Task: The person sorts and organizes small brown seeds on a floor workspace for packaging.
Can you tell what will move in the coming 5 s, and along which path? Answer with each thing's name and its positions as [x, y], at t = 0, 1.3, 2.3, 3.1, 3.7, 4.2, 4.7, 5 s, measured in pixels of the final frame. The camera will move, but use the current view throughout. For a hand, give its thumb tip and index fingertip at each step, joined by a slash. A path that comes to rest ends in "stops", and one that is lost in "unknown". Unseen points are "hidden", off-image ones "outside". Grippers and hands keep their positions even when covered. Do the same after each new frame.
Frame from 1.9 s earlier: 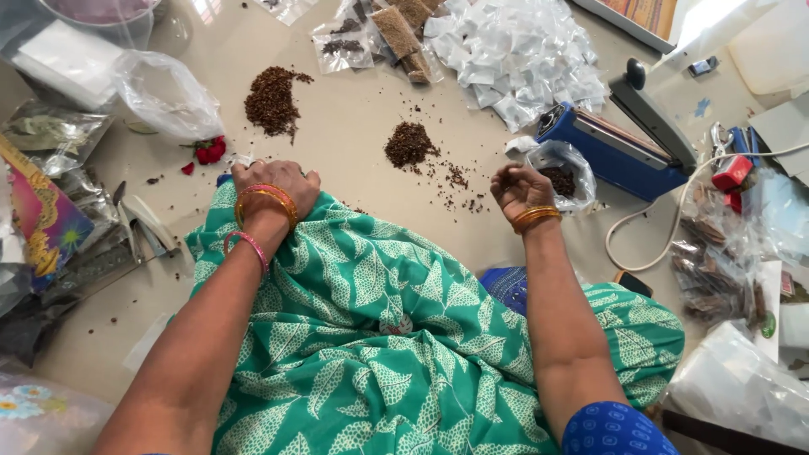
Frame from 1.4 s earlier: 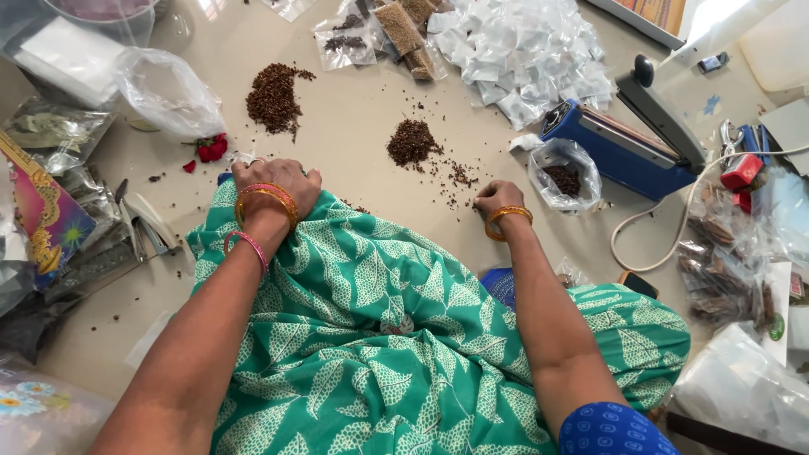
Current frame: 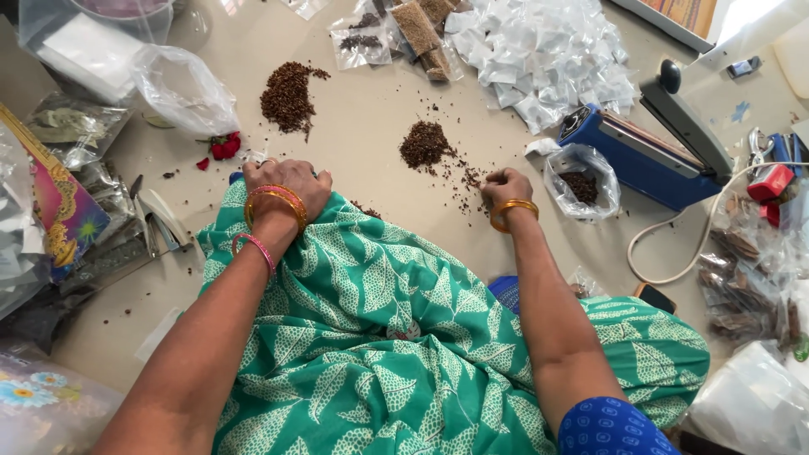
right hand: [480, 184]/[487, 177] [482, 211]/[488, 206] [495, 206]/[501, 202] [579, 176]/[584, 167] [598, 154]/[600, 150] [611, 207]/[621, 199] [610, 219]/[614, 224] [618, 164]/[612, 162]

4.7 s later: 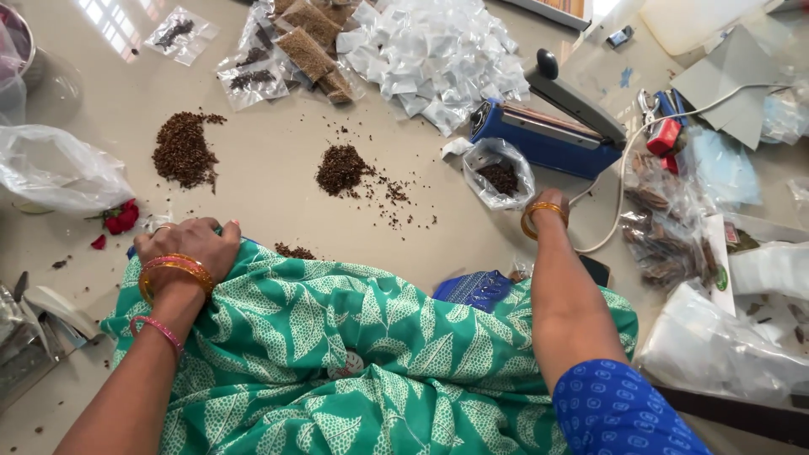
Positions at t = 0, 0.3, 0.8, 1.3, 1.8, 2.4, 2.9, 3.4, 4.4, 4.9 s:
right hand: [538, 202]/[543, 206] [527, 152]/[521, 151] [582, 204]/[584, 206] [581, 207]/[587, 205] [597, 212]/[601, 198] [558, 211]/[564, 205] [508, 148]/[505, 148] [415, 196]/[409, 195] [453, 166]/[454, 173] [422, 209]/[417, 208]

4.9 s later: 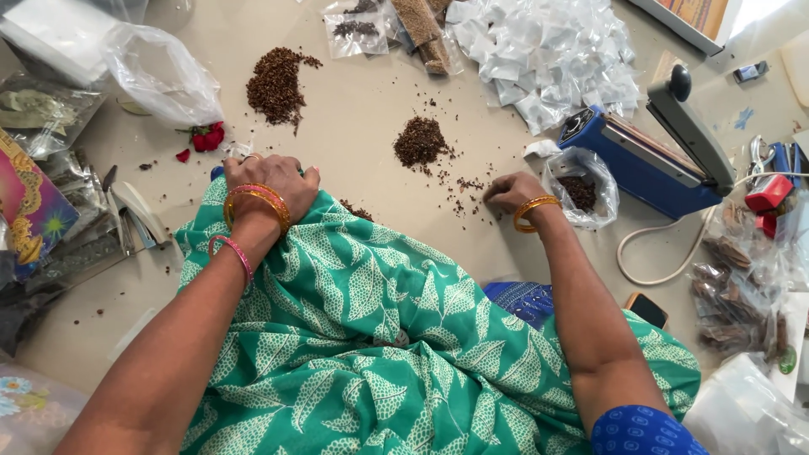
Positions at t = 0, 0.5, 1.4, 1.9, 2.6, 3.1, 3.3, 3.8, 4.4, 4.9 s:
right hand: [492, 202]/[486, 199] [588, 156]/[587, 154] [379, 229]/[378, 193] [391, 169]/[400, 133] [472, 169]/[464, 160] [469, 184]/[470, 178] [474, 182]/[476, 179] [460, 195]/[463, 188] [468, 203]/[472, 197] [487, 195]/[475, 187]

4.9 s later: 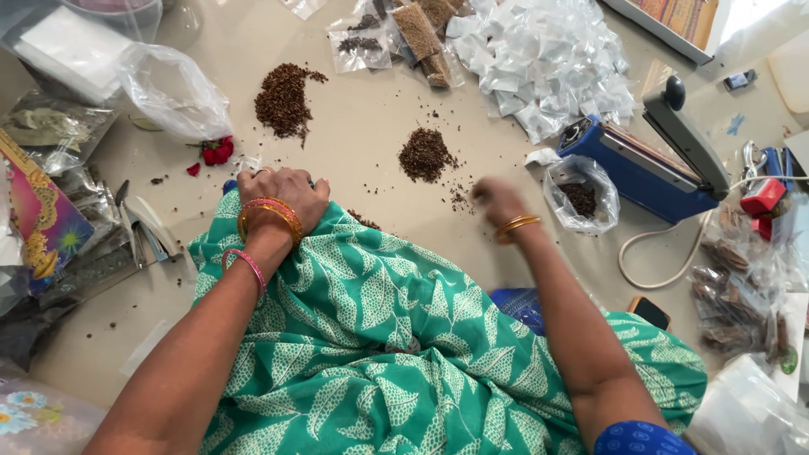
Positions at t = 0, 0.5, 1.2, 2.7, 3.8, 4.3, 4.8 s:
right hand: [489, 202]/[477, 195] [522, 189]/[530, 179] [378, 217]/[383, 182] [458, 205]/[461, 199] [462, 219]/[461, 215] [466, 220]/[468, 214] [437, 226]/[440, 222]

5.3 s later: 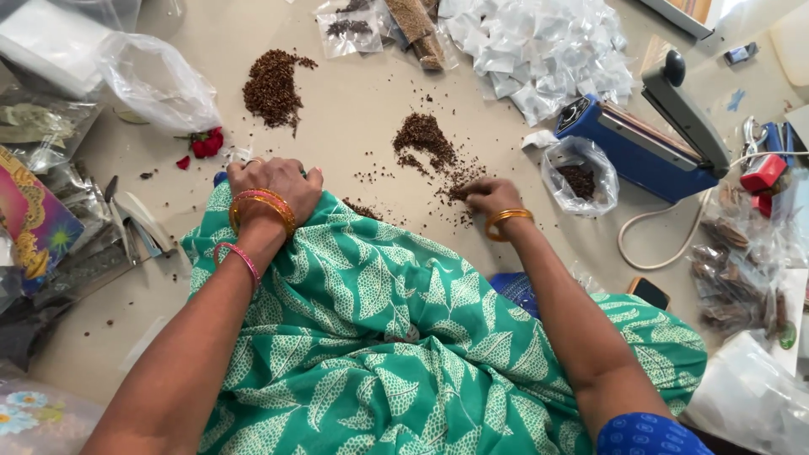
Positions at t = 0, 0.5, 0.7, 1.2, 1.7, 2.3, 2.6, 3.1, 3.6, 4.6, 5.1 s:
right hand: [470, 198]/[465, 189] [483, 198]/[477, 193] [482, 189]/[480, 184] [501, 181]/[497, 177] [500, 200]/[494, 197] [512, 192]/[514, 190] [509, 190]/[511, 186] [587, 166]/[593, 159] [512, 186]/[505, 182] [393, 211]/[395, 179] [446, 152]/[431, 128]

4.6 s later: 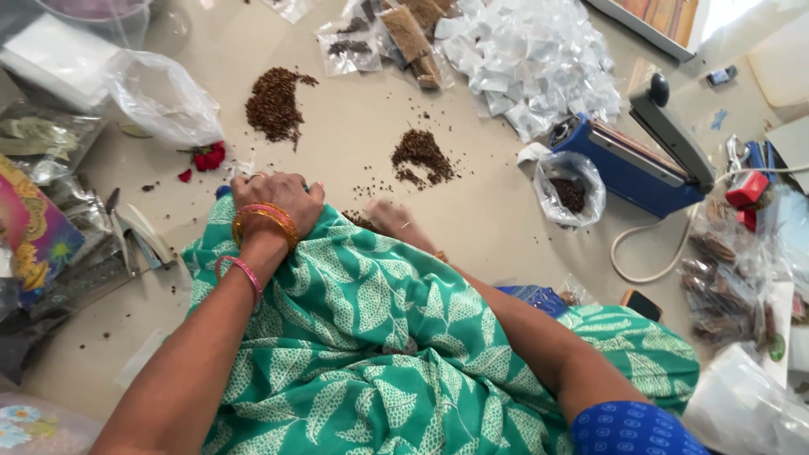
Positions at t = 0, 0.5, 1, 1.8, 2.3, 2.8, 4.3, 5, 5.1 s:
right hand: [392, 224]/[394, 192] [443, 165]/[430, 142] [488, 192]/[483, 186] [468, 208]/[467, 202] [464, 212]/[465, 210] [462, 215]/[463, 210] [464, 216]/[468, 212] [436, 238]/[436, 231] [442, 230]/[445, 223]

